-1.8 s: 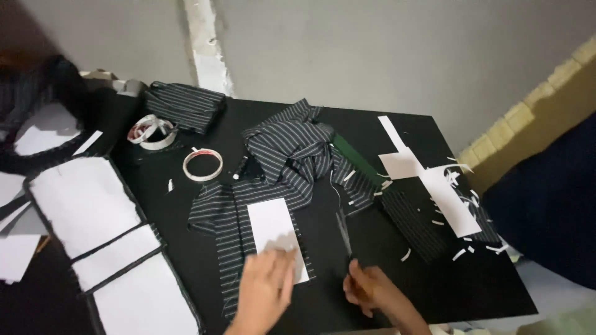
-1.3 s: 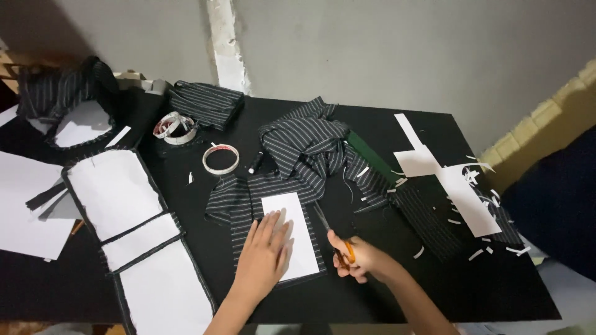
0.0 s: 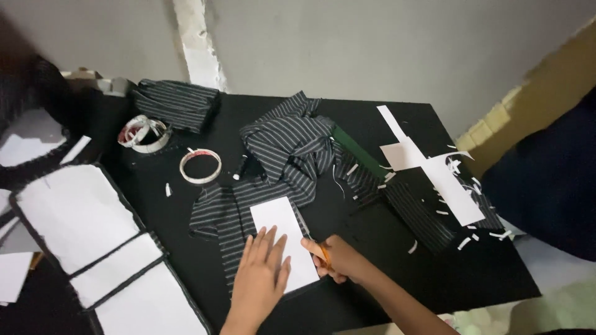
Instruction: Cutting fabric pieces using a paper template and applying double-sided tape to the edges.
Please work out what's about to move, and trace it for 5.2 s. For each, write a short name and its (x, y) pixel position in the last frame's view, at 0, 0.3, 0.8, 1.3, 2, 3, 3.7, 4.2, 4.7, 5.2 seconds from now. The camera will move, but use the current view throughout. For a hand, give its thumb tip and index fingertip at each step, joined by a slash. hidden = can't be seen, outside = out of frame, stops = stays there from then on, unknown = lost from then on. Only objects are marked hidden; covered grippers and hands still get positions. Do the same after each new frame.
orange-handled scissors: (313, 242) (312, 241) (312, 240) (313, 240) (310, 237) (306, 225) (306, 223) (305, 223) (353, 274) outside
left hand: (289, 260)/(286, 235) (290, 260)/(286, 237) (289, 260)/(286, 237) (290, 261)/(287, 237) (290, 261)/(288, 238) (290, 261)/(287, 238) (290, 261)/(287, 237) (290, 261)/(287, 238) (268, 257)/(268, 230) (270, 310)/(265, 294)
right hand: (299, 239)/(318, 265) (300, 240)/(319, 265) (299, 241)/(318, 265) (302, 238)/(319, 264) (299, 238)/(316, 262) (296, 225)/(315, 251) (296, 225)/(312, 249) (293, 223)/(312, 248) (350, 274)/(367, 307) outside

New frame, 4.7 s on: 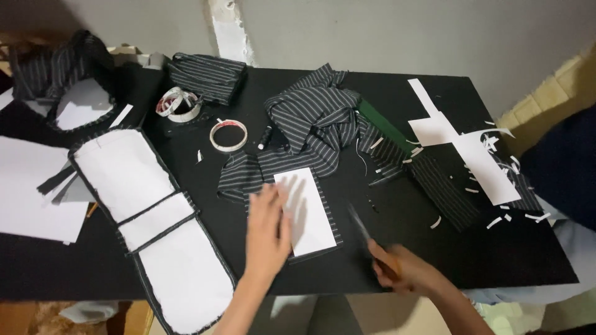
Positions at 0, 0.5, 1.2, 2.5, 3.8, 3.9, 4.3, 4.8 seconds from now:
orange-handled scissors: (370, 240) (347, 308) (315, 313) (307, 296) (302, 285) (302, 284) (303, 283) (302, 277)
left hand: (286, 213)/(286, 189) (287, 263)/(283, 248) (292, 266)/(289, 264) stops
right hand: (367, 239)/(381, 271) (352, 314)/outside (308, 318)/outside (301, 301)/outside (295, 288)/(309, 324) (293, 289)/(308, 323) (294, 288)/(308, 320) (294, 277)/(308, 316)

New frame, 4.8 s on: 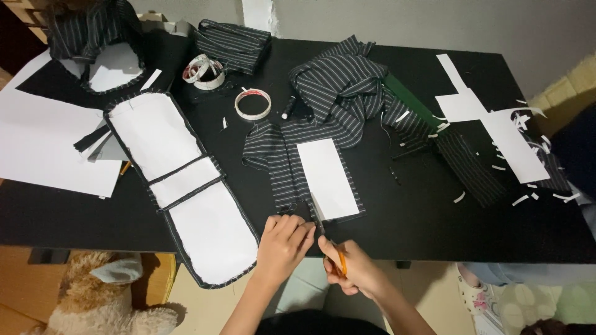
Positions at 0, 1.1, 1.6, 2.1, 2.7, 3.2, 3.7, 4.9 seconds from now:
orange-handled scissors: (325, 236) (323, 227) (321, 223) (320, 220) (318, 214) (317, 210) (315, 207) (315, 203)
right hand: (317, 235)/(329, 272) (312, 227)/(329, 260) (312, 223)/(327, 254) (310, 223)/(327, 249) (308, 215)/(326, 242) (304, 210)/(322, 239) (302, 207)/(318, 235) (303, 203)/(319, 231)

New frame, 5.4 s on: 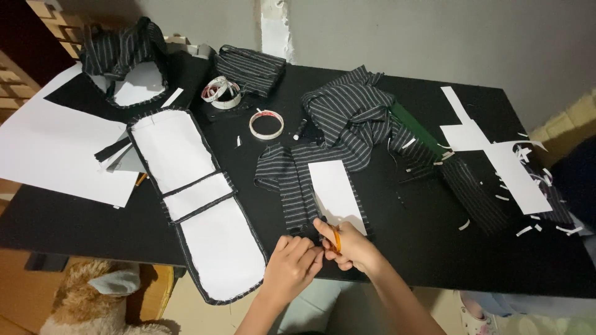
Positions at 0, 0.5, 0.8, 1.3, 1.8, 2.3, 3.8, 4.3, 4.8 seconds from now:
orange-handled scissors: (324, 220) (324, 216) (322, 211) (319, 205) (318, 201) (314, 196) (353, 221) (390, 150) (389, 168)
right hand: (311, 219)/(327, 245) (311, 215)/(327, 240) (308, 211)/(325, 238) (306, 206)/(324, 231) (304, 205)/(323, 226) (301, 199)/(320, 219) (365, 239)/(358, 249) (374, 158)/(373, 163) (366, 169)/(369, 152)

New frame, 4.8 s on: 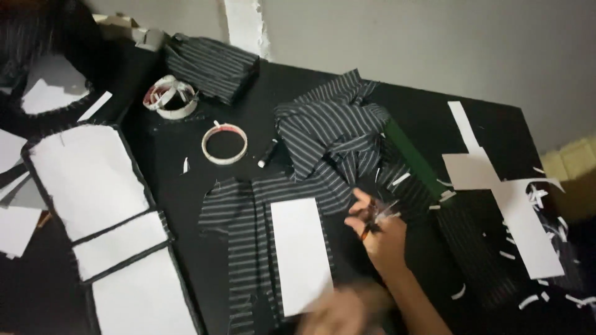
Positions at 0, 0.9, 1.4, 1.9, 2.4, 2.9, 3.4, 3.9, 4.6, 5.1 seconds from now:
orange-handled scissors: (376, 219) (389, 223) (462, 233) (419, 220) (347, 210) (358, 196) (413, 225) (371, 275) (353, 278) (348, 268)
white rectangular paper template: (302, 255) (302, 255) (302, 255) (302, 255) (286, 267) (288, 265) (291, 266) (299, 262) stops
long dark pinstriped fabric: (312, 170) (325, 196) (331, 190) (323, 179) (319, 185) (325, 182) (324, 190) (323, 194) (325, 173) (324, 172)
left hand: (374, 320)/(353, 272) outside (216, 324)/(150, 214) unknown
right hand: (347, 217)/(354, 193) (365, 235)/(354, 216) (440, 222)/(421, 197) (392, 225)/(381, 208) (320, 231)/(325, 221) (334, 207)/(329, 205) (382, 222)/(365, 216) (386, 271)/(357, 322) (352, 278)/(348, 329) (339, 262)/(339, 312)

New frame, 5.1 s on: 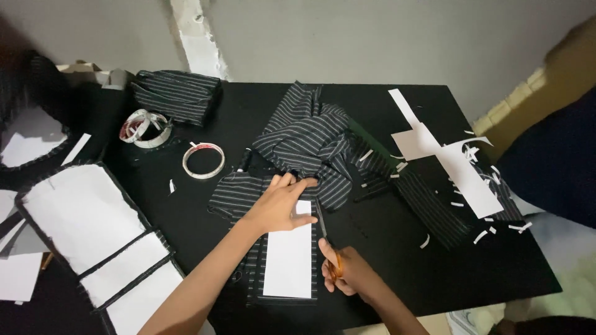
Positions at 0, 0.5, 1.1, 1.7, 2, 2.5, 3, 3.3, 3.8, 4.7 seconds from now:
orange-handled scissors: (327, 239) (324, 229) (320, 227) (320, 222) (320, 224) (322, 228) (307, 226) (282, 219) (538, 188) (278, 192)
white rectangular paper template: (289, 249) (289, 249) (289, 249) (289, 249) (289, 249) (289, 249) (289, 249) (286, 252) (470, 140) (476, 218)
long dark pinstriped fabric: (292, 166) (291, 164) (290, 163) (291, 164) (291, 165) (291, 165) (295, 170) (299, 170) (304, 173) (292, 174)
left hand: (318, 220)/(318, 182) (318, 223)/(316, 172) (316, 222)/(314, 171) (315, 224)/(311, 172) (316, 226)/(312, 171) (317, 225)/(312, 171) (259, 189)/(275, 181) (269, 205)/(267, 180) (281, 220)/(279, 185) (292, 314)/(285, 289)
right hand: (319, 236)/(327, 277) (314, 228)/(324, 265) (313, 226)/(323, 260) (321, 223)/(321, 253) (323, 224)/(320, 249) (319, 231)/(321, 266) (303, 243)/(305, 222) (298, 228)/(291, 203) (484, 197)/(491, 186) (290, 191)/(273, 177)

